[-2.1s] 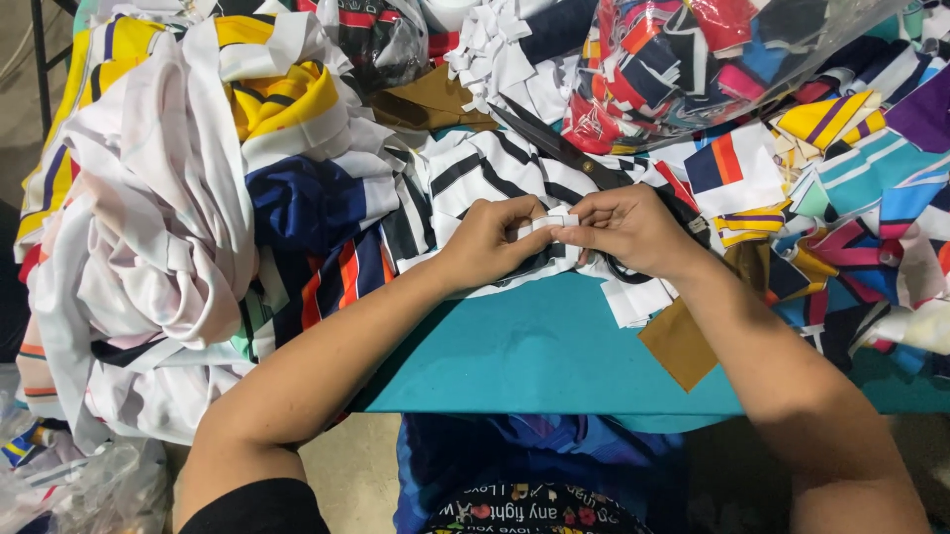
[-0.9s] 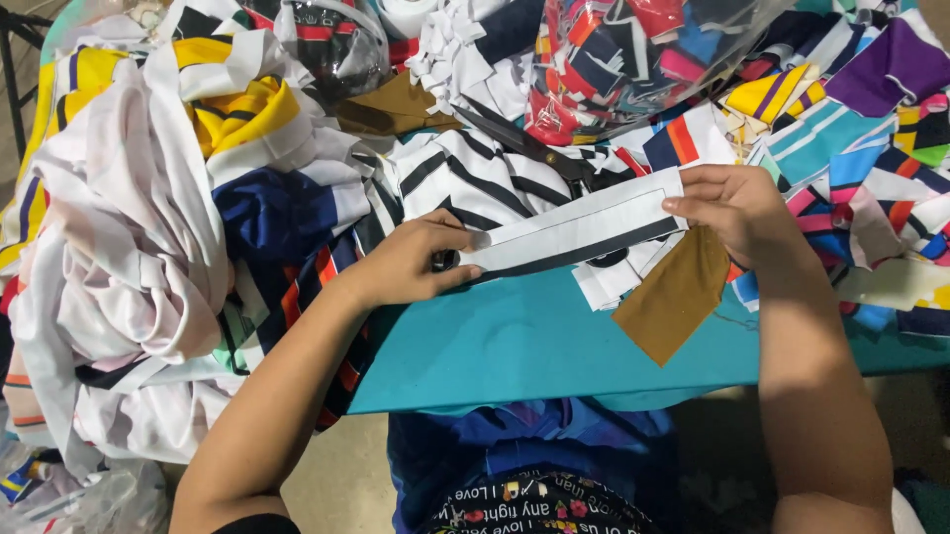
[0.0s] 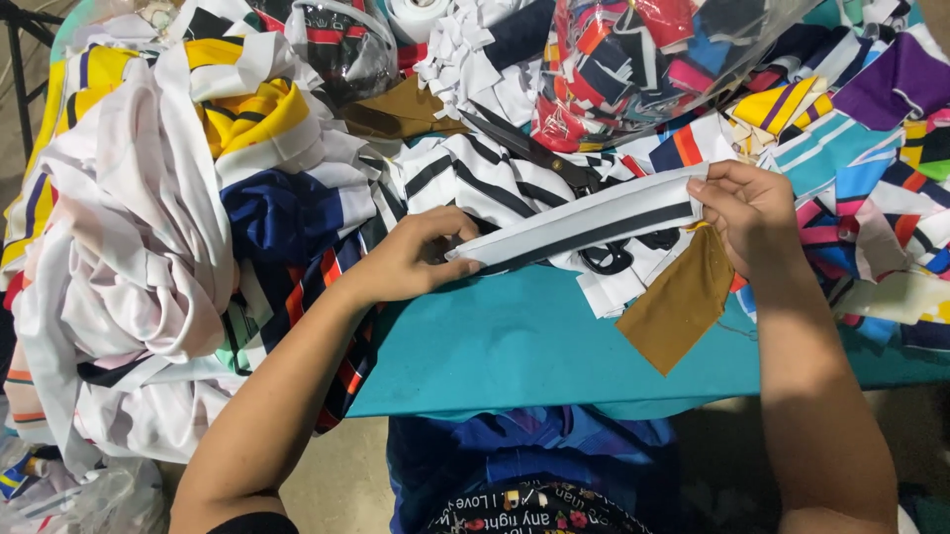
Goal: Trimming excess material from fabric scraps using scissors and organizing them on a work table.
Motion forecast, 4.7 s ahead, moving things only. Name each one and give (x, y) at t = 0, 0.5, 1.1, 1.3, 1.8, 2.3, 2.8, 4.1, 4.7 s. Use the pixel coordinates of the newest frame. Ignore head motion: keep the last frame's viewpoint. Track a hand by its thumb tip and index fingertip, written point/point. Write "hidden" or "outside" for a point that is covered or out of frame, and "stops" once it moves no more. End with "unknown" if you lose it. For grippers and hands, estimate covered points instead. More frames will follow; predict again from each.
white fabric strip with black stripe: (579, 221) (578, 224) (545, 240) (566, 231) (567, 240) (564, 232) (567, 223) (490, 207) (500, 212)
left hand: (477, 267)/(474, 257) (479, 259)/(484, 256) (465, 260)/(467, 263) (465, 265)/(467, 265) (469, 270)/(478, 267) (463, 264)/(465, 267) (464, 258)/(467, 258) (451, 177)/(448, 193) (467, 199)/(470, 144)
right hand: (692, 187)/(699, 182) (681, 185)/(683, 180) (615, 187)/(618, 190) (674, 186)/(678, 171) (660, 201)/(664, 188) (675, 183)/(675, 181) (681, 171)/(676, 172) (540, 239)/(537, 231) (536, 238)/(529, 241)

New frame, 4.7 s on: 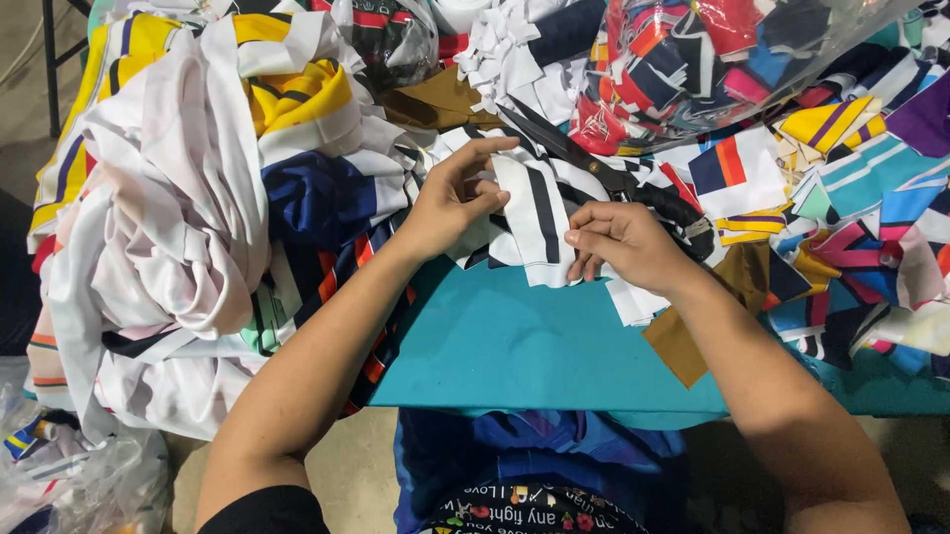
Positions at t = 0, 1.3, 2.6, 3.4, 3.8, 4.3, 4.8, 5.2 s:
white fabric strip with black stripe: (534, 211) (534, 236) (573, 215) (573, 223) (572, 225) (573, 232) (579, 234) (593, 219)
left hand: (502, 195)/(512, 140) (490, 179)/(513, 141) (555, 244)/(583, 220) (557, 250)/(578, 216) (563, 257)/(573, 214) (566, 263)/(571, 199) (566, 280)/(567, 216) (555, 249)/(554, 252)
right hand: (569, 240)/(560, 242) (575, 274)/(561, 277) (574, 239)/(572, 215) (570, 243)/(562, 237) (575, 242)/(562, 239) (579, 242)/(561, 238) (586, 254)/(567, 236) (600, 258)/(575, 208)

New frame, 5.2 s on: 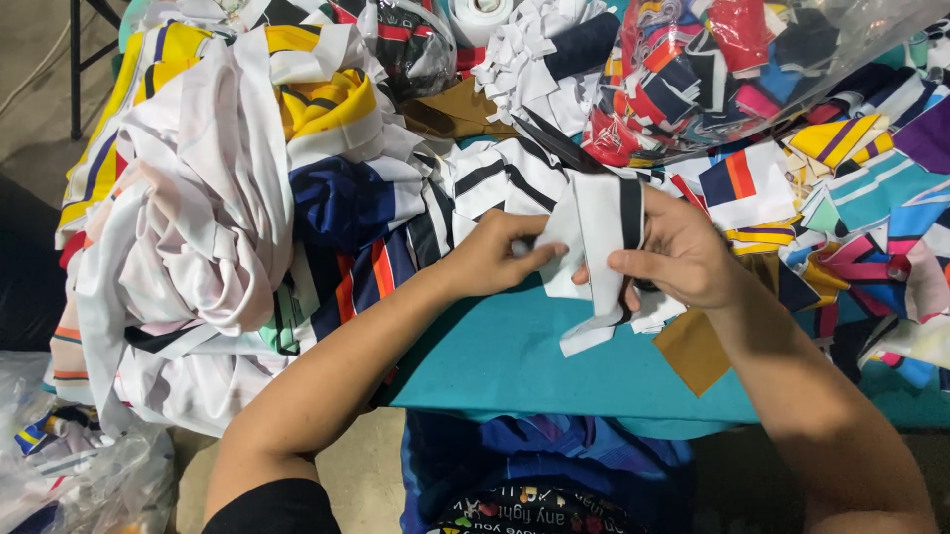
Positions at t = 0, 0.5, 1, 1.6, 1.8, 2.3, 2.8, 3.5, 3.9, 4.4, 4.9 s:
white fabric strip with black stripe: (603, 225) (548, 209) (535, 218) (530, 167) (527, 185) (511, 198) (503, 193) (517, 197) (509, 204) (514, 210) (520, 218)
left hand: (565, 255)/(564, 258) (540, 216)/(527, 152) (505, 187)/(520, 175) (533, 210)/(536, 225) (516, 198)/(531, 201) (467, 145)/(471, 126) (491, 176)/(469, 128) (506, 192)/(489, 137) (489, 180)/(457, 130) (486, 157)/(461, 162) (419, 75)/(325, 2)
right hand: (610, 263)/(586, 214) (548, 221)/(526, 179) (542, 243)/(531, 237) (534, 156)/(527, 147) (524, 177)/(516, 164) (532, 255)/(518, 237) (555, 226)/(551, 178) (520, 235)/(516, 224) (520, 241)/(507, 227) (535, 211)/(523, 206) (542, 217)/(546, 187)

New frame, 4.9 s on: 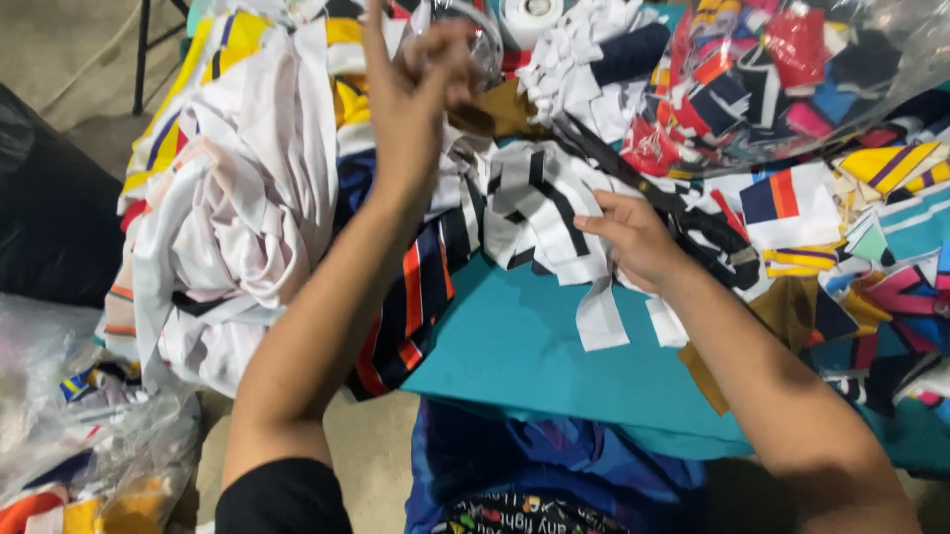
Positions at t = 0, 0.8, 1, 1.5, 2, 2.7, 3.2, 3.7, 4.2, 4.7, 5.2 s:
white fabric strip with black stripe: (555, 223) (577, 233) (582, 238) (585, 232) (586, 239) (579, 217) (586, 187) (594, 209) (594, 213) (597, 202) (598, 210)
left hand: (475, 74)/outside (585, 230)/(584, 212) (581, 226)/(582, 215) (591, 220)/(589, 198) (580, 222)/(577, 223) (545, 178)/(546, 178) (526, 160)/(527, 162) (549, 192)/(564, 196) (565, 206)/(568, 201) (555, 180)/(559, 189) (559, 185)/(569, 175)
right hand: (578, 223)/(584, 194) (597, 205)/(592, 185) (588, 211)/(589, 185) (598, 206)/(594, 165) (582, 218)/(582, 177) (574, 230)/(578, 186) (615, 199)/(617, 164) (647, 239)/(624, 192) (632, 219)/(619, 201) (639, 220)/(634, 199) (629, 203)/(622, 211)

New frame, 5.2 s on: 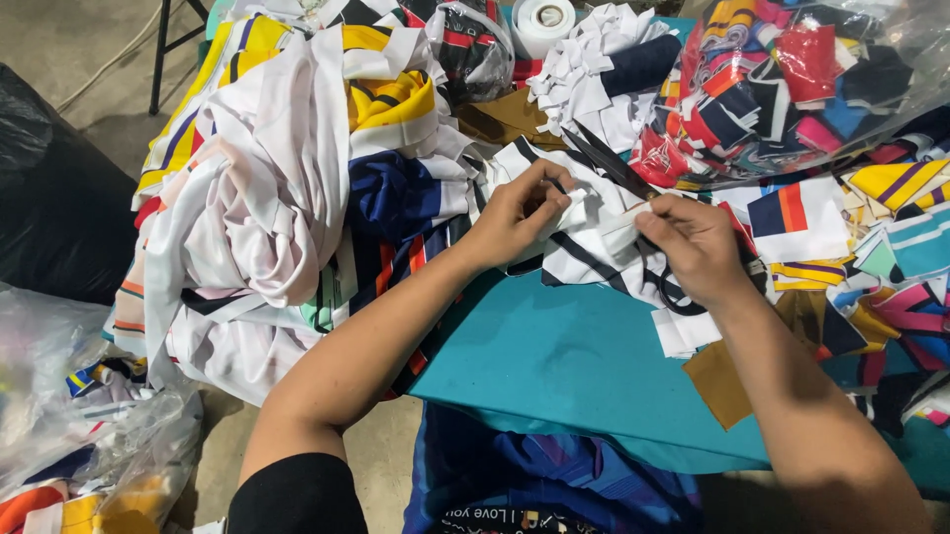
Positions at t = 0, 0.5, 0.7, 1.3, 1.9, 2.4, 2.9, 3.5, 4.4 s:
white fabric strip with black stripe: (601, 223) (589, 243) (590, 243) (589, 245) (593, 245) (595, 253) (589, 248) (589, 247) (588, 227)
left hand: (563, 197)/(573, 187) (573, 234)/(585, 213) (579, 218)/(587, 213) (579, 214)/(586, 208) (570, 215)/(581, 214) (562, 221)/(575, 233) (586, 241)/(583, 234) (584, 234)/(587, 227) (590, 195)/(601, 187)
right hand: (632, 217)/(624, 224) (599, 246)/(601, 239) (599, 241)/(603, 242) (591, 237)/(591, 230) (591, 239)/(588, 237) (593, 240)/(589, 224) (594, 238)/(592, 213) (590, 244)/(591, 210) (592, 255)/(614, 184)

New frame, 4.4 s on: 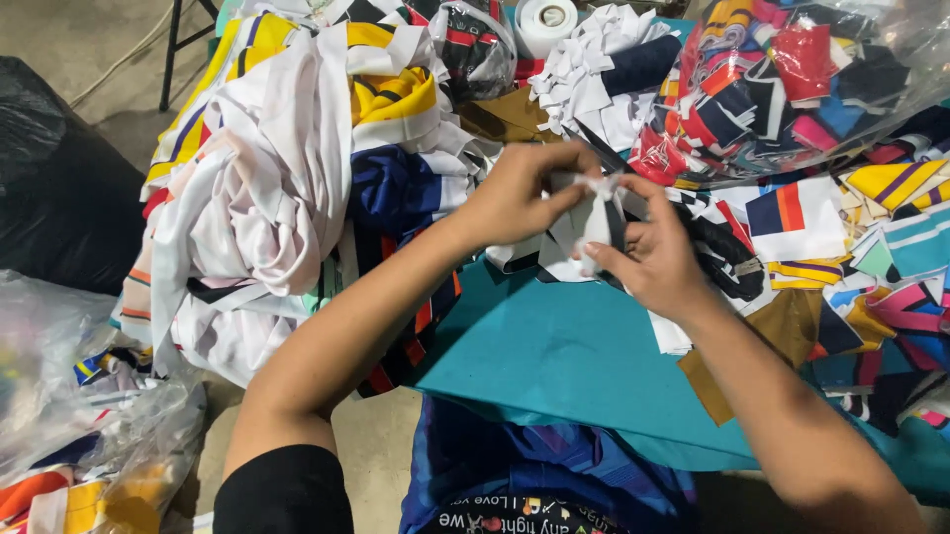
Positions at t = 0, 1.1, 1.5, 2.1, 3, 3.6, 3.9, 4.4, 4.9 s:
white fabric strip with black stripe: (585, 220) (588, 234) (602, 237) (623, 233) (597, 248) (553, 260) (550, 260) (546, 262) (552, 255)
left hand: (587, 188)/(597, 180) (491, 164)/(497, 158) (502, 200)/(505, 179) (511, 233)/(520, 230) (522, 254)/(535, 252) (536, 235)/(528, 249) (528, 250)/(525, 252) (531, 254)/(523, 258) (528, 245)/(525, 252)
right hand: (589, 248)/(612, 179) (686, 289)/(678, 284) (702, 277)/(707, 237) (736, 220)/(746, 209) (668, 198)/(675, 180) (539, 201)/(524, 130) (567, 219)/(541, 162) (558, 261)/(553, 239) (573, 248)/(566, 232)

